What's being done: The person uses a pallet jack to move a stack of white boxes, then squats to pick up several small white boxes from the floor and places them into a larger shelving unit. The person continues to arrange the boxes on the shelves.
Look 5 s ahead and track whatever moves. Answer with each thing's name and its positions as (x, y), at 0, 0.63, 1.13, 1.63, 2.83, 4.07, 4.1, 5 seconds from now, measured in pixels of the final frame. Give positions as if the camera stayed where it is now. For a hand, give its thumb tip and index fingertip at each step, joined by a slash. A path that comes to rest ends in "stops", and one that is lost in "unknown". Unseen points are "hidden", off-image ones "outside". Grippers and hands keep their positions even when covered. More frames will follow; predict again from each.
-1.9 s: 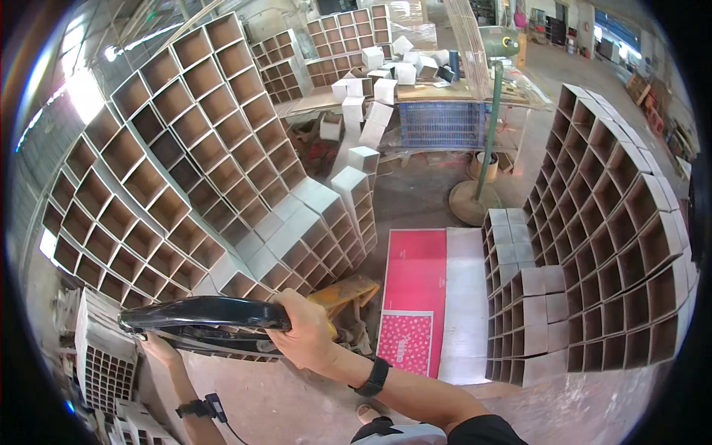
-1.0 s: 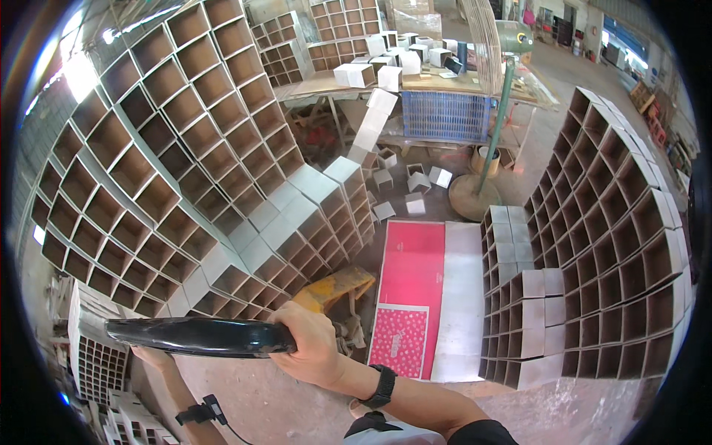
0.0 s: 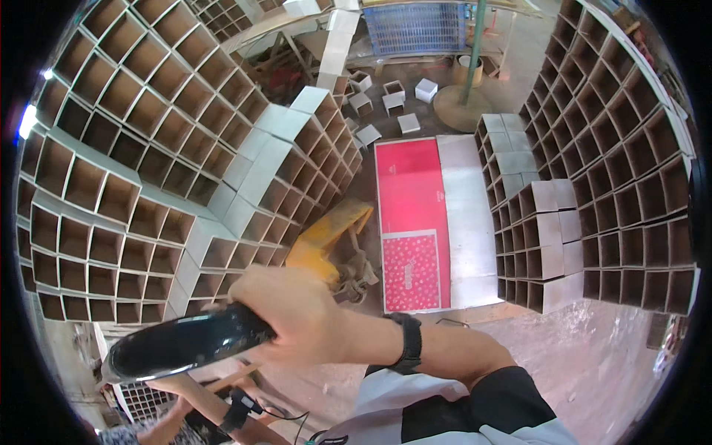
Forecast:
yellow pallet jack with black handle: (318, 245) (297, 240) (302, 278) (299, 268) (338, 220) (297, 290) (293, 287) (305, 290)
tall pallet stack of white boxes: (172, 172) (175, 194) (145, 199) (124, 179) (178, 135) (125, 207) (119, 203) (127, 207)
left hand: (141, 358)/(138, 346) (145, 365)/(152, 359) (152, 350)/(166, 353) (155, 343)/(176, 354) (155, 336)/(173, 339) (167, 330)/(183, 333) (168, 330)/(184, 334) (136, 333)/(126, 330)
right hand: (232, 324)/(243, 307) (240, 335)/(237, 291) (216, 179)/(227, 165) (216, 161)/(226, 157) (208, 139)/(220, 136) (238, 217)/(245, 204) (241, 213)/(247, 202) (217, 182)/(228, 196)

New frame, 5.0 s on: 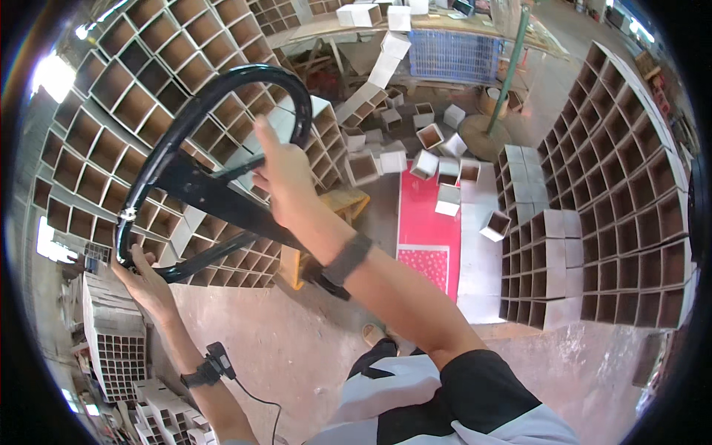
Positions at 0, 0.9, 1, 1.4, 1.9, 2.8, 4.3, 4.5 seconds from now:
yellow pallet jack with black handle: (306, 245) (287, 237) (266, 244) (202, 261) (210, 266) (204, 275) (239, 356) (262, 311)
tall pallet stack of white boxes: (172, 128) (149, 130) (145, 134) (108, 169) (119, 176) (117, 208) (133, 301) (210, 157)
left hand: (133, 248)/(123, 245) (134, 243)/(117, 230) (150, 231)/(136, 213) (154, 231)/(135, 215) (144, 225)/(126, 213) (136, 232)/(127, 226) (190, 407)/(183, 409) (154, 367)/(151, 367)
right hand: (259, 123)/(261, 147) (252, 114)/(256, 144) (267, 97)/(280, 119) (220, 85)/(238, 90) (218, 74)/(227, 84) (214, 64)/(211, 77) outside (345, 409)/(336, 402)

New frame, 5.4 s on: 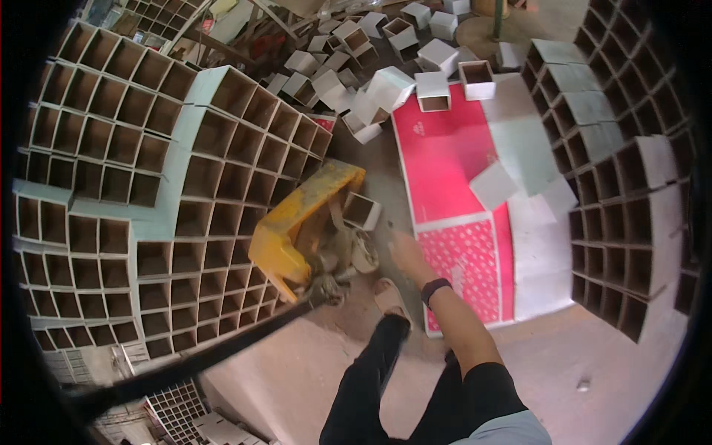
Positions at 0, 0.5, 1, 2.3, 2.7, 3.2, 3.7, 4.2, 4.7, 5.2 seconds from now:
small white open box: (360, 211) (362, 214) (437, 158) (462, 152) stops
right hand: (391, 245)/(394, 232) (370, 233)/(371, 231) (429, 181)/(432, 176) (514, 354)/(512, 353) (282, 383)/(294, 371) (134, 378)/(130, 362) (56, 324)/(51, 308) unknown

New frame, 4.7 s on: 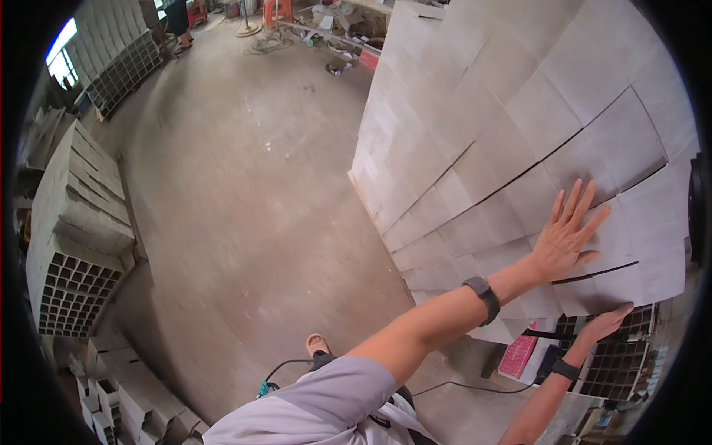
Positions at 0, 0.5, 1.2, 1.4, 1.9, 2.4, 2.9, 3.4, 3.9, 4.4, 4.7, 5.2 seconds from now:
left hand: (593, 259)/(606, 207) (415, 212)/(405, 176) (216, 188)/(216, 193) (238, 127)/(237, 130) (268, 99)/(271, 101) (289, 94)/(288, 98) (303, 102)/(302, 104) (316, 152)/(320, 157) (343, 240)/(342, 239) (394, 316)/(392, 313) (413, 339)/(412, 333) (560, 331)/(555, 331)
right hand: (633, 307)/(630, 303) (490, 362)/(486, 364) (354, 197)/(354, 203) (312, 193)/(313, 201) (310, 146)/(308, 152) (288, 134)/(286, 142) (249, 159)/(249, 165) (216, 221)/(217, 223) (215, 296)/(216, 293) (284, 398)/(282, 394) outside (511, 425)/(506, 423)

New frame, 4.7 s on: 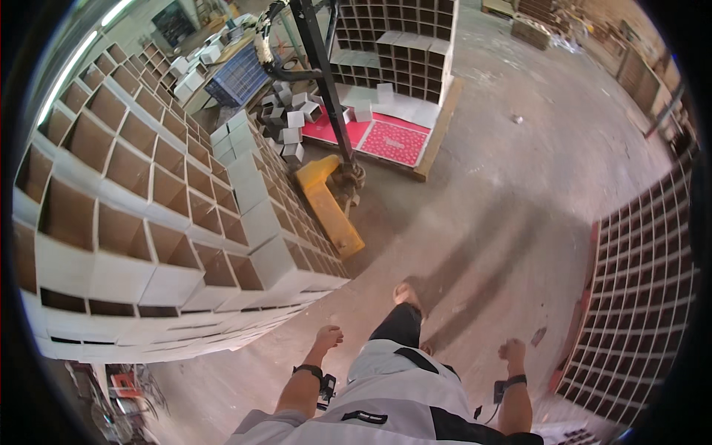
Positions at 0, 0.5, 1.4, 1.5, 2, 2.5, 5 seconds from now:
yellow pallet jack with black handle: (323, 187) (323, 187) (326, 168) (325, 167) (319, 154) (328, 158) (316, 171)
left hand: (339, 332)/(338, 328) (292, 175)/(298, 179) (245, 66)/(249, 87) (244, 68)/(248, 89) (277, 46)/(266, 82) (237, 64)/(228, 98) (385, 198)/(389, 208)
right hand: (505, 340)/(502, 341) (469, 165)/(467, 169) outside/(305, 16) outside/(302, 17) (298, 4)/(295, 19) (310, 3)/(306, 21) (467, 124)/(469, 128)

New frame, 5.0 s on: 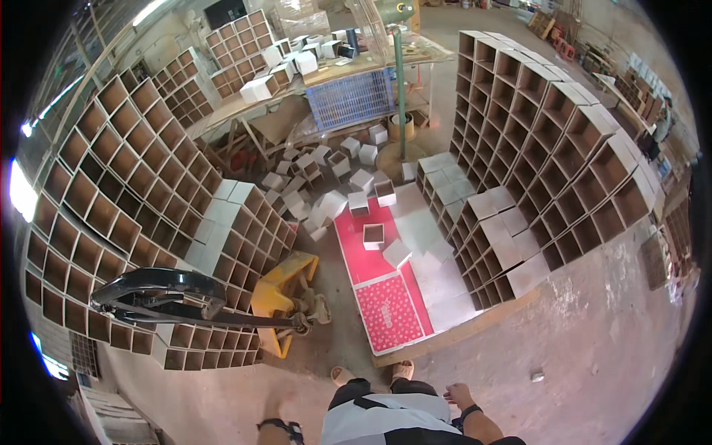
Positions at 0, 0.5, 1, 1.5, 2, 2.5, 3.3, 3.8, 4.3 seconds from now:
yellow pallet jack with black handle: (275, 298) (275, 298) (275, 298) (275, 298) (266, 321) (255, 318) (258, 312) (264, 299) (279, 305)
tall pallet stack of white boxes: (145, 222) (145, 222) (145, 222) (145, 222) (145, 222) (145, 222) (145, 222) (145, 222) (175, 282)
left hand: (283, 378)/(286, 380) (290, 382)/(291, 382) (302, 417)/(305, 417) (151, 343)/(136, 346) (120, 307)/(108, 297) (119, 294)/(120, 294) (123, 296)/(124, 297) (164, 396)/(165, 392) outside
right hand: (446, 387)/(445, 389) (445, 373)/(444, 374) (442, 357)/(442, 357) (312, 295)/(307, 284) (166, 240)/(179, 268) (130, 249)/(167, 277) (178, 261)/(179, 230) (233, 343)/(215, 316) outside

